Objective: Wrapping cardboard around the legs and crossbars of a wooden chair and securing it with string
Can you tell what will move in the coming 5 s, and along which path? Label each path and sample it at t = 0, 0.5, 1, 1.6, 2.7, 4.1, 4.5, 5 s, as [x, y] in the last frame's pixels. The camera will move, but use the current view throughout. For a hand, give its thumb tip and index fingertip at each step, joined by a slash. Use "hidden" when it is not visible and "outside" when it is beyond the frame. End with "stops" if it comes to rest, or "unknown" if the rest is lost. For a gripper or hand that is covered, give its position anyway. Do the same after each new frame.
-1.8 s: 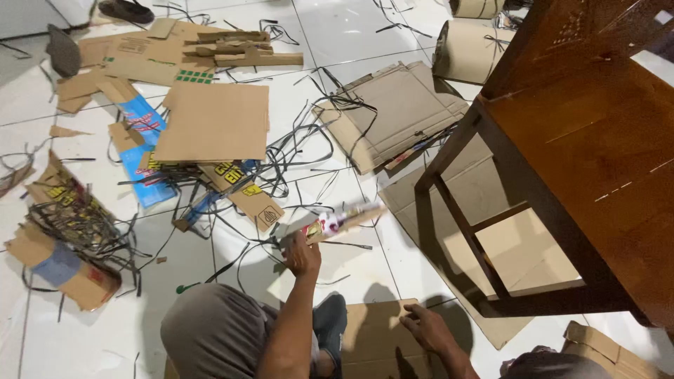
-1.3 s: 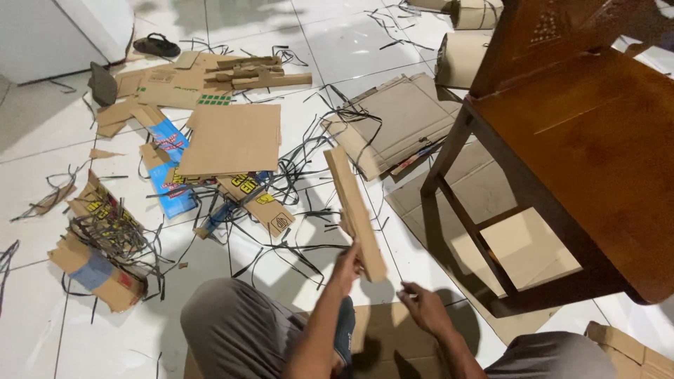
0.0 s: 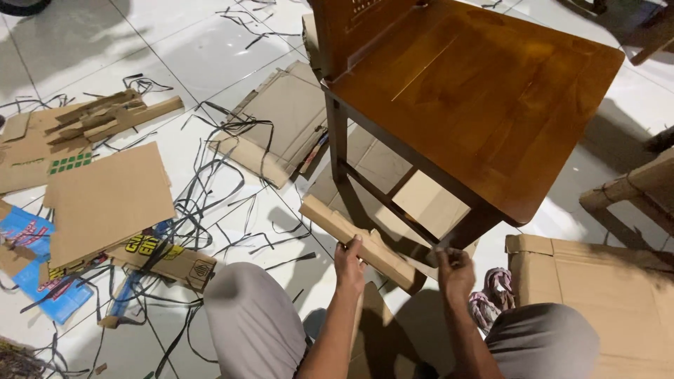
folded cardboard strip: [362, 243] [362, 249] [366, 252] [379, 244] [381, 251] [408, 231] [414, 237] [408, 232]
glossy brown wooden chair: [458, 100] [460, 99] [454, 103] [463, 117] [453, 111] [453, 111] [453, 111] [447, 112]
left hand: [359, 235]/[349, 234] [350, 235]/[348, 239] [371, 244]/[357, 241] [379, 244]/[373, 236] [382, 264]/[391, 248] [377, 228]/[371, 226] [389, 214]/[381, 220] [383, 222]/[377, 223]
right hand: [436, 254]/[446, 256] [459, 241]/[485, 235] [450, 237]/[481, 233] [483, 251]/[514, 252] [413, 283]/[415, 267] [432, 264]/[435, 267] [433, 279]/[433, 263] [436, 254]/[441, 230]

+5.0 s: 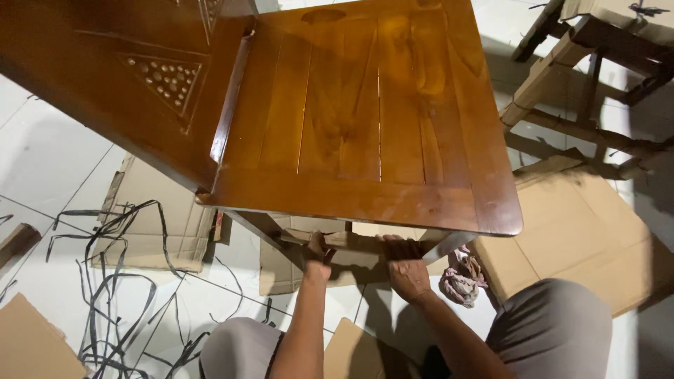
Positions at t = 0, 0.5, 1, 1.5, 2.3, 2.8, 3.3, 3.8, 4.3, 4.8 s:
folded cardboard strip: [351, 242] [348, 234] [333, 235] [314, 233] [305, 234] stops
glossy brown wooden chair: [337, 121] [337, 109] [307, 114] [267, 122] [259, 102] stops
left hand: [324, 238]/[318, 239] [293, 219]/[316, 217] [297, 230]/[297, 230] [276, 236]/[280, 242] [344, 226]/[338, 210] [343, 217]/[335, 216] [351, 215]/[335, 209] [347, 217]/[335, 212] [347, 217]/[338, 212] [353, 214]/[337, 206]
right hand: [384, 260]/[379, 235] [389, 250]/[390, 252] [381, 224]/[386, 227] [358, 214]/[350, 206] [353, 217]/[347, 204] [368, 203]/[370, 205] [364, 198]/[364, 200] [360, 195]/[362, 198] [353, 197]/[357, 204] [353, 196]/[356, 205]

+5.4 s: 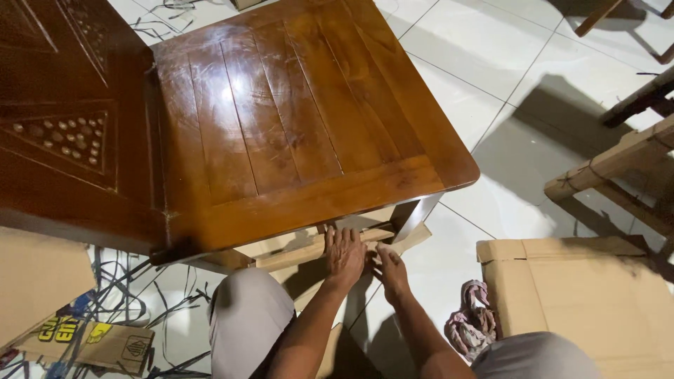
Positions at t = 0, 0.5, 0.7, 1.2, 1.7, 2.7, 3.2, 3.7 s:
small cardboard scrap: hidden hidden hidden [351, 280] [307, 290] [284, 315] [309, 319] [342, 344]
left hand: [365, 245]/[355, 239] [362, 245]/[350, 230] [362, 254]/[348, 233] [352, 283]/[351, 277] [297, 297]/[298, 292] [254, 312]/[256, 308] [306, 328]/[306, 318] [334, 333]/[332, 334]
right hand: [376, 244]/[376, 249] [393, 263]/[390, 269] [387, 263]/[386, 269] [355, 276]/[353, 275] [312, 286]/[318, 281] [297, 323]/[298, 320] [310, 279]/[306, 277] [365, 271]/[363, 264]

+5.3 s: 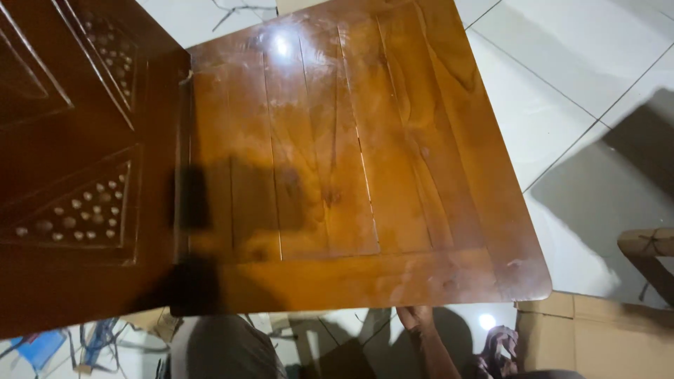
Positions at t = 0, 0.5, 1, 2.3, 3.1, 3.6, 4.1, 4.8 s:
right hand: [412, 282]/[409, 280] [413, 278]/[410, 276] [416, 277]/[418, 282] [411, 269]/[410, 273] [407, 269]/[407, 276] [406, 268]/[409, 279] [413, 294]/[410, 290] [410, 308]/[407, 299]

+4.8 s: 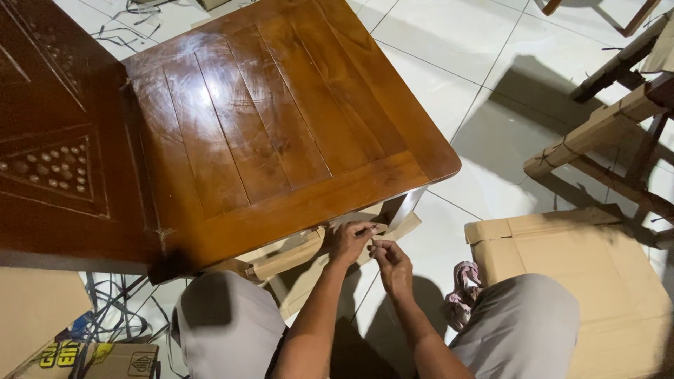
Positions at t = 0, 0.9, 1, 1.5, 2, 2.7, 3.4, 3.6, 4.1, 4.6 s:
left hand: [373, 230]/[374, 225] [367, 231]/[371, 224] [368, 230]/[371, 225] [372, 233]/[376, 230] [370, 233]/[374, 230] [372, 226]/[370, 227] [362, 219]/[364, 225] [357, 217]/[359, 222] [355, 217]/[349, 223] [354, 215]/[351, 222]
right hand: [374, 250]/[371, 245] [380, 233]/[378, 226] [381, 233]/[380, 227] [377, 237]/[375, 234] [378, 236]/[378, 233] [376, 236]/[375, 238] [376, 243]/[373, 240] [376, 247]/[372, 243] [374, 245]/[374, 248] [377, 250]/[373, 250]

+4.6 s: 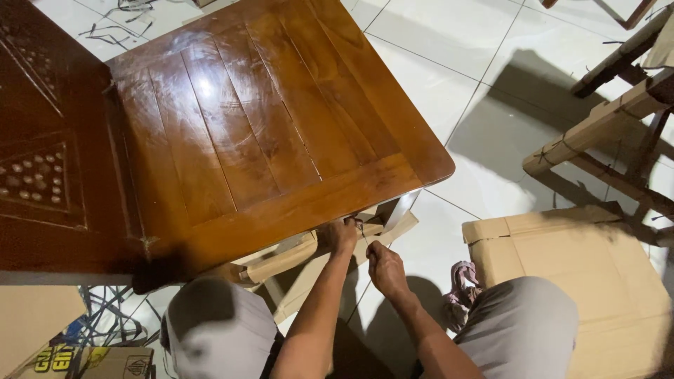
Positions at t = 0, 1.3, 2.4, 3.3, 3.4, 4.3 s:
left hand: [350, 219]/[347, 225] [349, 221]/[347, 222] [362, 236]/[366, 228] [362, 236]/[363, 234] stops
right hand: [373, 256]/[369, 256] [369, 241]/[366, 246] [369, 234]/[369, 233] [368, 235]/[369, 232] [368, 235]/[368, 232] [366, 239]/[367, 237]

